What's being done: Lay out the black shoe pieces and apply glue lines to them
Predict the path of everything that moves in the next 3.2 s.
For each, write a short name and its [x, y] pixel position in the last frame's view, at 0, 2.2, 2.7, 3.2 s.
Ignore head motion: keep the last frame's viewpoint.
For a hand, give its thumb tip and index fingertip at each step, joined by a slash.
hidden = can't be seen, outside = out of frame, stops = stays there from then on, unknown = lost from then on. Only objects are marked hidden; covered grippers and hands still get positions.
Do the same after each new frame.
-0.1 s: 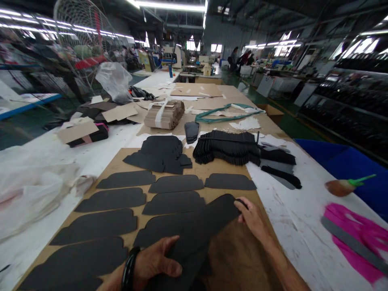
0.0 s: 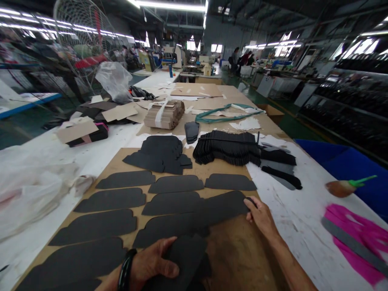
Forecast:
black shoe piece: [221, 208] [232, 197] stops
stack of black shoe pieces: [158, 158] [161, 163] [164, 160] [166, 164]
left hand: [178, 275]/[192, 247] [141, 167]/[145, 167] [147, 163]/[152, 164] [149, 162]/[153, 162]
right hand: [245, 200]/[242, 202] [177, 159]/[180, 154] [162, 154]/[169, 154] [157, 157]/[162, 156]

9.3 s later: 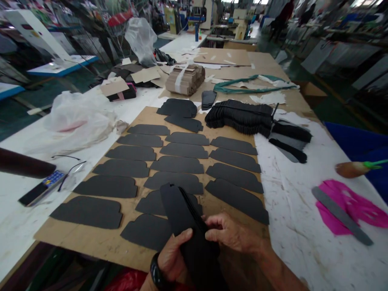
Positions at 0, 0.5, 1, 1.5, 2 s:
stack of black shoe pieces: [191, 236] [196, 237] [186, 237] [162, 243] [171, 239]
black shoe piece: hidden hidden [216, 235] [237, 233] [235, 227]
left hand: [193, 230]/[203, 223] [194, 233]/[200, 230] [188, 225]/[194, 223] [169, 236]/[172, 233] [175, 230]/[178, 229]
right hand: [207, 238]/[199, 239] [224, 228]/[215, 214] [234, 208]/[224, 205] [247, 230]/[243, 228] [248, 224]/[245, 219]

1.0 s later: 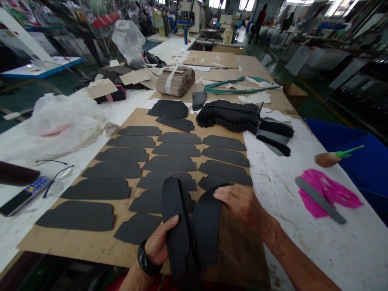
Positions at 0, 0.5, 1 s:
stack of black shoe pieces: [179, 230] [157, 238] [166, 234]
black shoe piece: [207, 225] [229, 225] [228, 219]
left hand: [181, 219]/[187, 217] [163, 232]/[166, 229] [169, 226]/[173, 224]
right hand: [224, 199]/[215, 197] [238, 220]/[235, 219] [239, 216]/[236, 211]

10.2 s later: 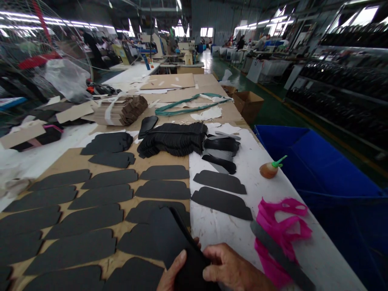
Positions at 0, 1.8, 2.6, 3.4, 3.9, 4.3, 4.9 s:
stack of black shoe pieces: [182, 252] [162, 271] [167, 287] outside outside outside outside
black shoe piece: hidden [269, 248] [242, 246] stops
left hand: [188, 250]/[199, 244] [165, 269]/[163, 255] [167, 277]/[170, 266] outside/[166, 280] outside/[188, 279] outside/[178, 283] outside
right hand: [209, 278]/[202, 265] [284, 267]/[277, 259] [187, 279]/[194, 289] unknown

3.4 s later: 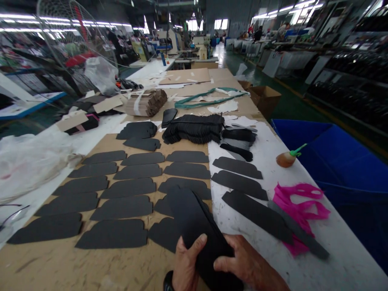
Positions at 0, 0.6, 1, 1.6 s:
stack of black shoe pieces: [201, 238] [215, 246] [204, 239] [192, 258]
left hand: [205, 235]/[200, 226] [215, 226]/[220, 222] [213, 236]/[209, 230] [197, 259]/[189, 245]

